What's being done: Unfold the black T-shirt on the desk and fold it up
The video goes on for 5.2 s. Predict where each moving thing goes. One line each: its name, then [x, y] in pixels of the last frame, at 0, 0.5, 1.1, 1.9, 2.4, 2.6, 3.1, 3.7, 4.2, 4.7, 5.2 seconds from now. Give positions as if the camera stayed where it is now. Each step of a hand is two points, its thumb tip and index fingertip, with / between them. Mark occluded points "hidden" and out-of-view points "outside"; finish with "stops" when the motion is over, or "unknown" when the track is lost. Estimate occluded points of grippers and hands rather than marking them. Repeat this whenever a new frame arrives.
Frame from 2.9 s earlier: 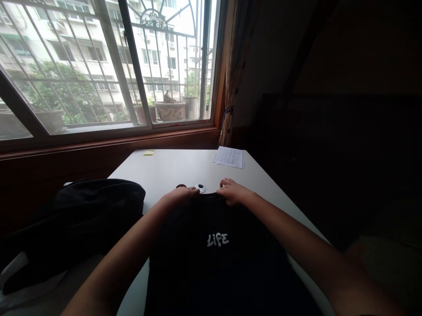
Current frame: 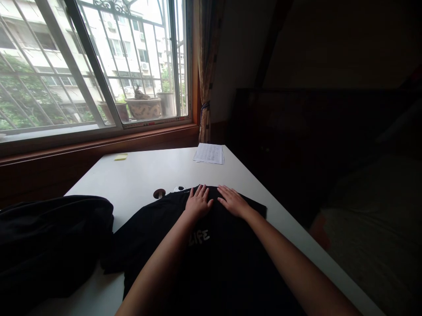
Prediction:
black T-shirt with white LIFE print: [204, 275] [203, 276] [203, 278] [204, 280] [207, 283] [206, 285] [192, 269] [185, 246] [182, 232] [182, 232] [180, 238]
right hand: [219, 199]/[216, 189] [252, 200]/[255, 199] [255, 195]/[254, 192] [252, 217]/[260, 215] [266, 210]/[263, 204] [252, 207]/[247, 203] [211, 212]/[208, 201] unknown

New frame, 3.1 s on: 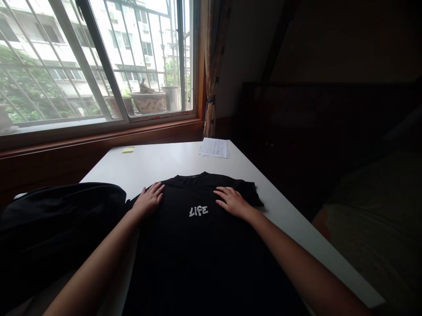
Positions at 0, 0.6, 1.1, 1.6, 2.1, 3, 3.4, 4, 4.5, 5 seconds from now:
black T-shirt with white LIFE print: [200, 252] [192, 233] [189, 220] [189, 219] [189, 224] [189, 219] [189, 223] [189, 224] [190, 227] [190, 228]
left hand: [162, 194]/[164, 186] [159, 181]/[161, 174] [159, 173]/[161, 167] [189, 196]/[191, 190] [164, 259]/[168, 235] [160, 254]/[168, 244] [121, 303]/[132, 277] [103, 302]/[110, 272] [109, 302]/[116, 278] [112, 295]/[118, 280]

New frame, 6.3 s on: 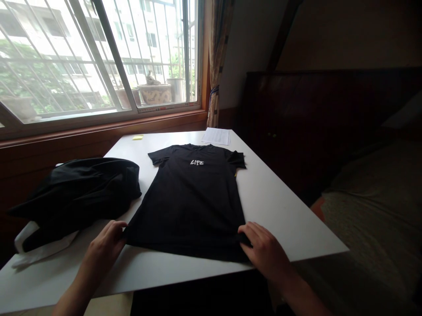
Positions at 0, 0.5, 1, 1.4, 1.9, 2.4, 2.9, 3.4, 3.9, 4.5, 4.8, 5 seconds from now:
black T-shirt with white LIFE print: [194, 194] [195, 197] [195, 197] [196, 197] [196, 197] [196, 197] [198, 198] [198, 198] [198, 198] [197, 198] [200, 199] [200, 201]
left hand: [127, 235]/[127, 229] [125, 240]/[137, 229] [129, 245]/[132, 248] [156, 218]/[162, 214] [230, 255]/[230, 247] [238, 254]/[238, 255] [235, 260]/[237, 262] [233, 270]/[233, 267] [253, 279]/[250, 260] [264, 270]/[259, 267] [251, 268]/[249, 268] [193, 218]/[197, 221]
right hand: [248, 240]/[239, 235] [278, 244]/[260, 231] [275, 251]/[258, 247] [264, 247]/[259, 249] [244, 206]/[239, 207] [250, 202]/[249, 205] [256, 205]/[252, 208] [249, 207]/[245, 202] [252, 206]/[248, 204] [240, 185]/[239, 185] [245, 184]/[244, 186] [242, 182]/[241, 183]

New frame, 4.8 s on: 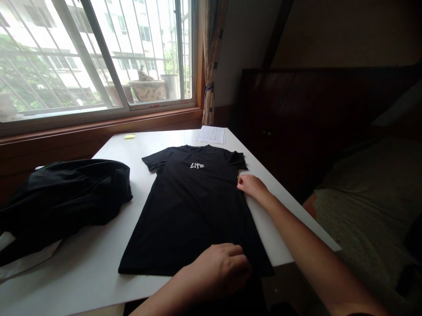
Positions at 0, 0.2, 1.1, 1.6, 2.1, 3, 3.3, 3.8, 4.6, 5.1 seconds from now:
black T-shirt with white LIFE print: [194, 201] [195, 202] [196, 201] [195, 201] [193, 202] [194, 203] [193, 204] [189, 205] [187, 206] [185, 207]
left hand: [246, 274]/[244, 274] [186, 223]/[190, 226] [153, 200]/[152, 194] [154, 209]/[149, 213] [150, 212]/[145, 210] [148, 218]/[149, 206] [148, 218]/[149, 206] [141, 218]/[144, 207] [131, 216]/[134, 205] [131, 213]/[133, 202]
right hand: [240, 184]/[239, 186] [237, 182]/[236, 183] [190, 194]/[190, 194] [193, 196]/[191, 194] [175, 250]/[176, 242] [174, 279]/[173, 266] [178, 277]/[176, 275] [188, 251]/[184, 252] [228, 196]/[227, 199] [210, 289]/[204, 261]

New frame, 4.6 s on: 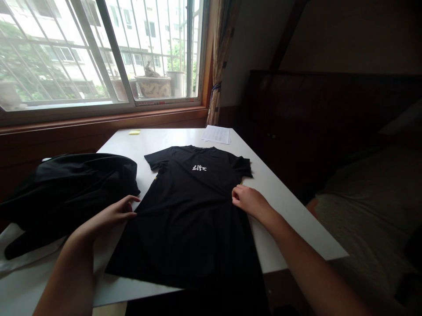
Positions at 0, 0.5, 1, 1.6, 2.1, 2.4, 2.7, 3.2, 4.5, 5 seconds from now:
black T-shirt with white LIFE print: [194, 205] [192, 206] [192, 207] [193, 206] [193, 200] [192, 194] [192, 191] [192, 190] [194, 183] [192, 183]
left hand: [138, 213]/[139, 202] [137, 210]/[139, 199] [138, 210]/[139, 199] [163, 197]/[167, 189] [171, 176]/[170, 168] [170, 170]/[171, 163] [170, 166]/[171, 159] [169, 166]/[170, 159] [157, 197]/[166, 192] [184, 253]/[187, 253]
right hand: [235, 198]/[234, 200] [219, 290]/[212, 262] [227, 281]/[220, 282] [230, 181]/[225, 181] [224, 172]/[220, 167] [228, 168]/[222, 165] [230, 166]/[224, 165] [235, 168]/[233, 169] [234, 182]/[232, 181] [230, 189]/[229, 192]

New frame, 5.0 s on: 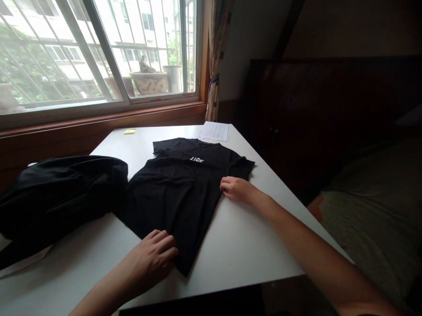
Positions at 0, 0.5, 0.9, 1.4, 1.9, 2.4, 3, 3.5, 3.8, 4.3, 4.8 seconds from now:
left hand: [171, 260]/[175, 261] [170, 259]/[172, 269] [174, 263]/[178, 271] [176, 266]/[180, 272] [182, 275]/[186, 278] [190, 277]/[193, 281] [183, 277]/[190, 281] [192, 287]/[192, 289] [211, 256]/[216, 241] [211, 250]/[211, 248] [202, 254]/[207, 253]
right hand: [225, 190]/[224, 193] [219, 202]/[218, 205] [199, 242]/[202, 243] [208, 242]/[209, 246] [207, 250]/[206, 251] [210, 249]/[212, 252] [219, 222]/[221, 227] [226, 231]/[219, 232] [230, 233]/[219, 229] [231, 194]/[225, 193] [233, 195]/[231, 199]

